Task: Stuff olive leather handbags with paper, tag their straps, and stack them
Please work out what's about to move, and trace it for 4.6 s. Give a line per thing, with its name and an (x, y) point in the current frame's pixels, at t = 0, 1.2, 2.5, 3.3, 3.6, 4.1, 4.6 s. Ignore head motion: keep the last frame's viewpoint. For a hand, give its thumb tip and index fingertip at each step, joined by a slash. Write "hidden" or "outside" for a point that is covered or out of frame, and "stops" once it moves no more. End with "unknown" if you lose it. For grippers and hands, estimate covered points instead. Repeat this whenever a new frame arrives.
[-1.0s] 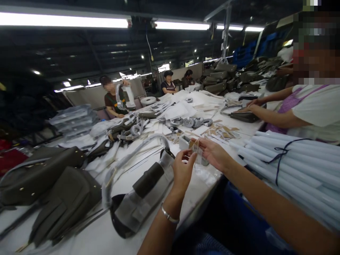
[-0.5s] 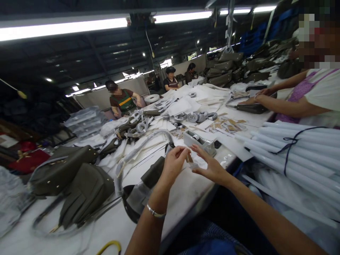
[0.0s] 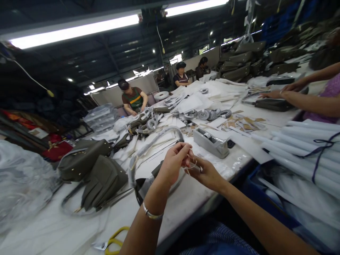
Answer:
hang tag with string: (190, 164) (191, 170) (183, 173) (161, 176) (156, 181) (145, 183) (134, 185)
left hand: (190, 145)/(192, 150) (184, 153)/(186, 157) (128, 163)/(132, 161) (111, 174)/(117, 166) (120, 180)/(115, 168) (121, 186)/(119, 169) (115, 198)/(105, 187)
right hand: (187, 170)/(183, 159) (185, 179)/(186, 162) (162, 167)/(163, 172) (148, 185)/(147, 182) (132, 194)/(126, 196) (127, 180)/(110, 167) (129, 175)/(126, 166)

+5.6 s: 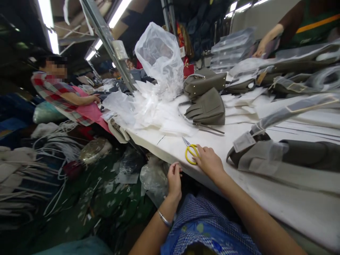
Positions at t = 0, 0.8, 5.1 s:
yellow-handled scissors: (190, 151) (199, 177) hidden
right hand: (194, 155)/(197, 146) (205, 187)/(198, 170) unknown

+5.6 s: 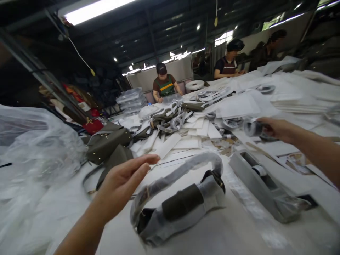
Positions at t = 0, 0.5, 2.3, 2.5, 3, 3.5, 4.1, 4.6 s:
coiled wrapped strap: hidden (209, 219) (173, 181) (177, 177) (178, 180) (179, 192) (168, 218) (167, 226)
brown and white paper strip: hidden hidden hidden (259, 139) (200, 196) (190, 219) (177, 200) (172, 185)
left hand: (148, 169)/(153, 163) (167, 187)/(170, 180) (166, 169)/(167, 171) (172, 164)/(174, 170) (176, 166)/(175, 178) (183, 186)/(181, 189) (184, 194)/(164, 151) (186, 213)/(186, 182)

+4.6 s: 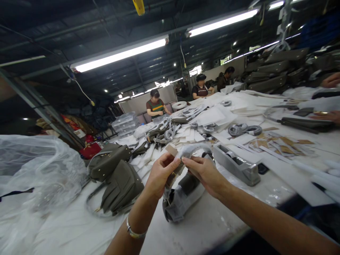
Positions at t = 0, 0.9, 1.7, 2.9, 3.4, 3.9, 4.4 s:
brown and white paper strip: (172, 152) (178, 160) (181, 162) (178, 160) (181, 160) (181, 162) (184, 164)
left hand: (181, 159)/(180, 153) (177, 163)/(181, 161) (178, 168)/(177, 158) (181, 163)/(175, 156) (182, 165)/(179, 157) (183, 169)/(180, 158) (186, 169)/(184, 161)
right hand: (182, 159)/(182, 164) (183, 162)/(181, 167) (185, 165)/(184, 166) (258, 164)/(256, 170) (234, 175)/(234, 178) (185, 166)/(190, 176) (188, 166)/(195, 174)

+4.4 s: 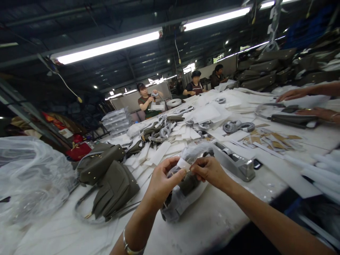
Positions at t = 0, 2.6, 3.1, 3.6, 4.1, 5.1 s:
olive handbag with gold clasp: (115, 189) (115, 189) (117, 186) (108, 175) (185, 180) (164, 193)

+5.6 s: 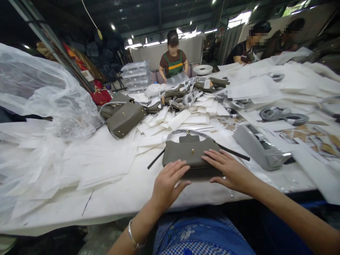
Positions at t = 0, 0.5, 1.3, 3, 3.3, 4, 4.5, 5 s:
olive handbag with gold clasp: (192, 156) (196, 163) (181, 178) stops
white paper sheet with slot: hidden hidden hidden (194, 155) (192, 153) (194, 153) (193, 160) (195, 162)
left hand: (189, 183)/(190, 168) (186, 189)/(188, 169) (195, 193)/(196, 178) (192, 189)/(195, 176) (193, 188)/(196, 175) (194, 189)/(197, 176) (191, 192)/(194, 182) (161, 182)/(160, 176)
right hand: (212, 174)/(202, 158) (216, 184)/(204, 168) (175, 174)/(169, 174) (214, 156)/(206, 159) (196, 174)/(190, 157) (199, 169)/(195, 168) (197, 179)/(187, 168) (197, 180)/(188, 167)

